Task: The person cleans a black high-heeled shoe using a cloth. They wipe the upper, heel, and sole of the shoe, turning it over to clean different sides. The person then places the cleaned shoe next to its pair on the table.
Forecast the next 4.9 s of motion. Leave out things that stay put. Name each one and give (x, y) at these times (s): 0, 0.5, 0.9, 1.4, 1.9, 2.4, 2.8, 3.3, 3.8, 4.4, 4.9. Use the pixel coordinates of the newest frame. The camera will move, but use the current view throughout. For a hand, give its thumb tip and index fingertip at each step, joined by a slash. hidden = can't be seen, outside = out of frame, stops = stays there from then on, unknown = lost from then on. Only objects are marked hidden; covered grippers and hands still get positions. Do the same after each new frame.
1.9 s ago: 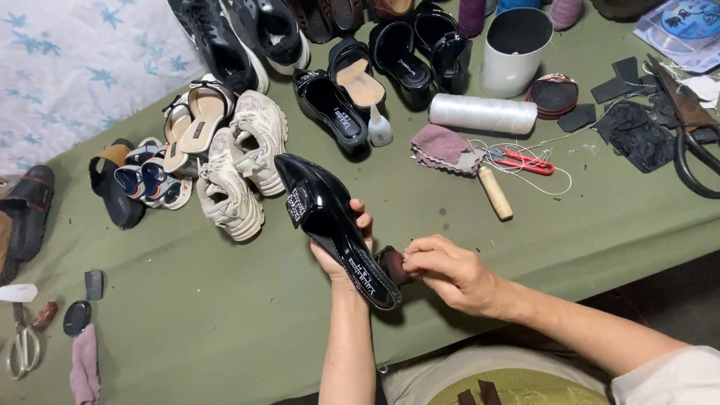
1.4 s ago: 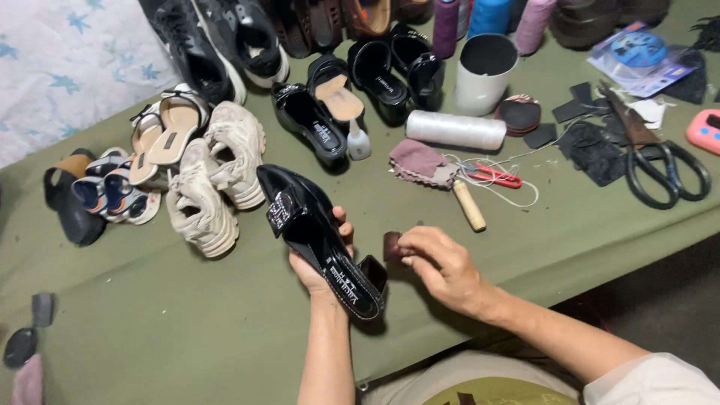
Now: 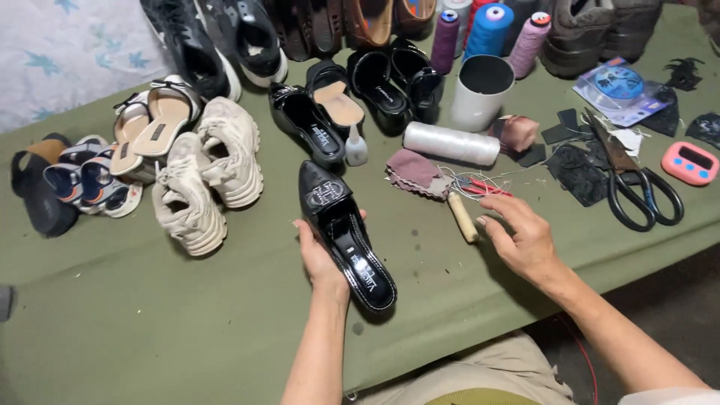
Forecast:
black patent high-heeled mule with buckle: (345, 234) (346, 233) (348, 233) (338, 231) (341, 236) (336, 232) (341, 233) (346, 230) (335, 223) (343, 233) (343, 231)
small mauve wiping cloth: (416, 173) (399, 165) (411, 192) (384, 201) (360, 209) (337, 217) (352, 264) (375, 337) (338, 229) (338, 239) (389, 303)
left hand: (301, 219)/(338, 207) (296, 215)/(329, 204) (298, 215)/(329, 206) (291, 213)/(327, 212) (295, 218)/(321, 207) (292, 214)/(320, 201) (295, 212)/(321, 204) (293, 217)/(323, 204) (294, 221)/(329, 209) (298, 215)/(330, 210) (305, 216)/(335, 207)
right hand: (484, 219)/(481, 204) (402, 186)/(397, 179) (416, 182)/(415, 174) (354, 235)/(330, 222) (352, 228)/(330, 230) (357, 235)/(338, 223) (352, 229)/(331, 226) (403, 359)/(378, 353) (349, 251)/(327, 249) (356, 254)/(334, 254) (411, 323)/(393, 322)

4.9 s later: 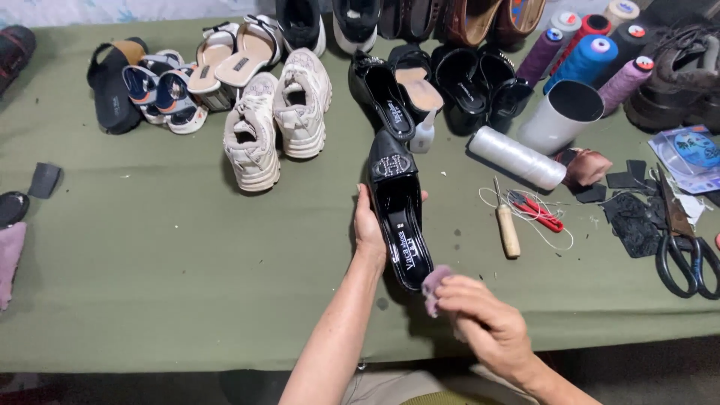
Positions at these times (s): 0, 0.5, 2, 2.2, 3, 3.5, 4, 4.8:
black patent high-heeled mule with buckle: (399, 210) (403, 216) (398, 211) (396, 205) (413, 206) (410, 203) (438, 209) (434, 189)
small mauve wiping cloth: (435, 288) (422, 219) (421, 151) (412, 228) (408, 117) (441, 162) hidden hidden
left hand: (368, 185)/(398, 185) (371, 179)/(388, 162) (403, 208)/(393, 182) (409, 197)/(392, 166) (411, 200)/(376, 157) (405, 195)/(365, 160) (411, 182)/(436, 166) (418, 179)/(436, 177)
right hand: (454, 312)/(438, 305) (422, 242)/(420, 231) (433, 170)/(420, 154) (416, 248)/(400, 242) (423, 124)/(405, 122) (416, 190)/(430, 133) (449, 179)/(457, 154) (431, 214)/(422, 219)

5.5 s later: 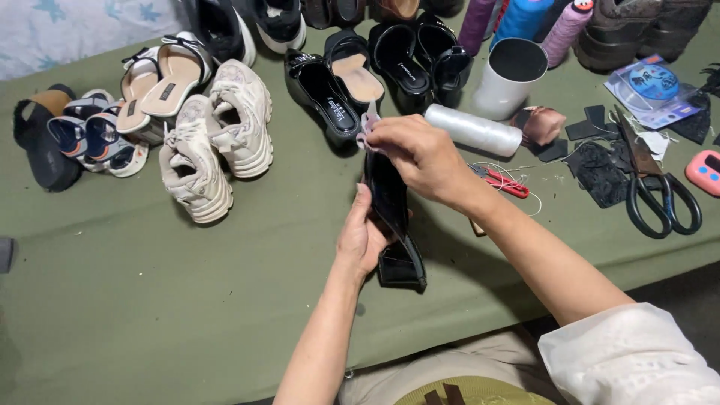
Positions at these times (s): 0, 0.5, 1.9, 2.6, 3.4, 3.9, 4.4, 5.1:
black patent high-heeled mule with buckle: (391, 214) (389, 212) (385, 207) (360, 209) (360, 211) (374, 210) (376, 209) (392, 214)
small mauve wiping cloth: (367, 133) (379, 184) (436, 257) (404, 294) (398, 237) (437, 195) (432, 177) (389, 172)
left hand: (362, 185)/(384, 182) (359, 183)/(376, 183) (349, 190)/(391, 189) (325, 195)/(372, 189) (332, 194)/(383, 187) (344, 196)/(386, 195) (346, 198)/(378, 191) (364, 192)/(362, 171)
right hand: (381, 145)/(365, 144) (406, 190)/(385, 196) (454, 283)/(437, 275) (421, 313)/(412, 314) (417, 251)/(396, 245) (456, 207)/(442, 194) (449, 188)/(431, 175) (412, 173)/(386, 175)

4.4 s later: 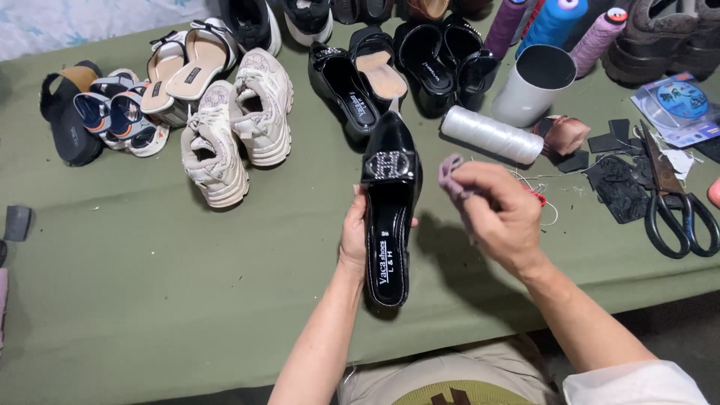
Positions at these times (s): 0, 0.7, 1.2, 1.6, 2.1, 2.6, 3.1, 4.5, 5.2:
black patent high-heeled mule with buckle: (390, 209) (406, 215) (398, 206) (409, 219) (400, 203) (405, 209) (411, 217) stops
small mauve wiping cloth: (452, 180) (410, 172) (436, 172) (398, 129) (426, 264) (560, 199) stops
left hand: (362, 196)/(394, 191) (381, 191)/(380, 170) (379, 191)/(375, 165) (387, 195)/(385, 172) (391, 194)/(382, 167) (383, 192)/(389, 183) (383, 195)/(375, 181) (399, 201)/(378, 183) (397, 200)/(377, 183)
right hand: (468, 193)/(451, 178) (432, 175)/(405, 175) (428, 156)/(422, 139) (402, 142)/(380, 141) (450, 271)/(424, 269) (509, 205)/(504, 185) (423, 185)/(432, 161) (421, 188)/(421, 171) (421, 189)/(421, 171)

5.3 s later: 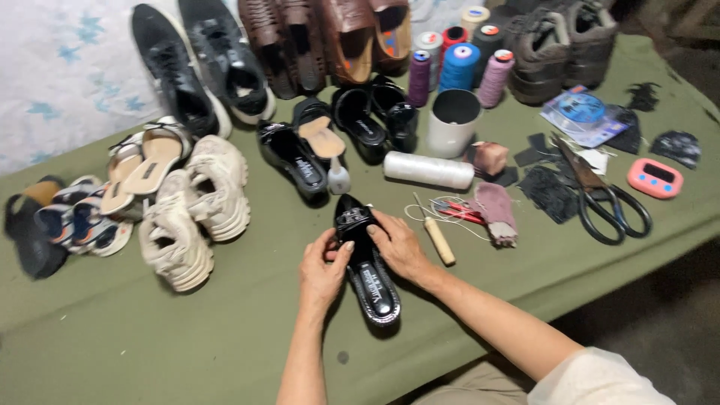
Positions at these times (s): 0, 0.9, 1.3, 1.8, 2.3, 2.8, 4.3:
small mauve wiping cloth: (496, 213) (496, 213) (496, 213) (496, 213) (496, 213) (496, 213) (349, 248)
right hand: (370, 228)/(369, 210) (622, 162)/(674, 165) (386, 222)/(381, 214) (368, 226)/(365, 219) (370, 226)/(362, 221) (393, 219)/(389, 212) (362, 250)/(348, 255)

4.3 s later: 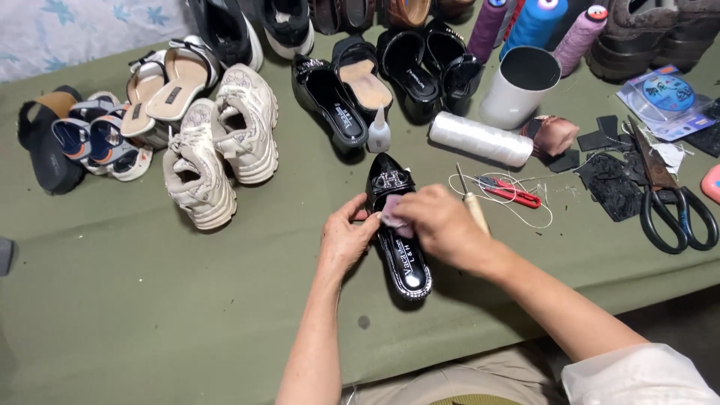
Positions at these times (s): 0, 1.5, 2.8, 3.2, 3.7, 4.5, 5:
black patent high-heeled mule with buckle: (397, 227) (398, 225) (381, 217) (400, 218) (419, 213) (420, 215) (418, 221)
small mauve wiping cloth: (395, 211) (448, 266) (411, 277) (443, 259) (451, 256) (414, 286) (427, 260)
left hand: (379, 217)/(362, 197) (397, 230)/(374, 231) (372, 229)/(378, 226) (388, 232)/(384, 229) (424, 278)/(390, 221) (426, 294)/(407, 248) (424, 301)/(406, 252)
right hand: (406, 215)/(390, 218) (457, 261)/(445, 235) (437, 294)/(418, 293) (458, 261)/(445, 239) (436, 243)/(437, 232) (423, 299)/(412, 295) (442, 269)/(428, 264)

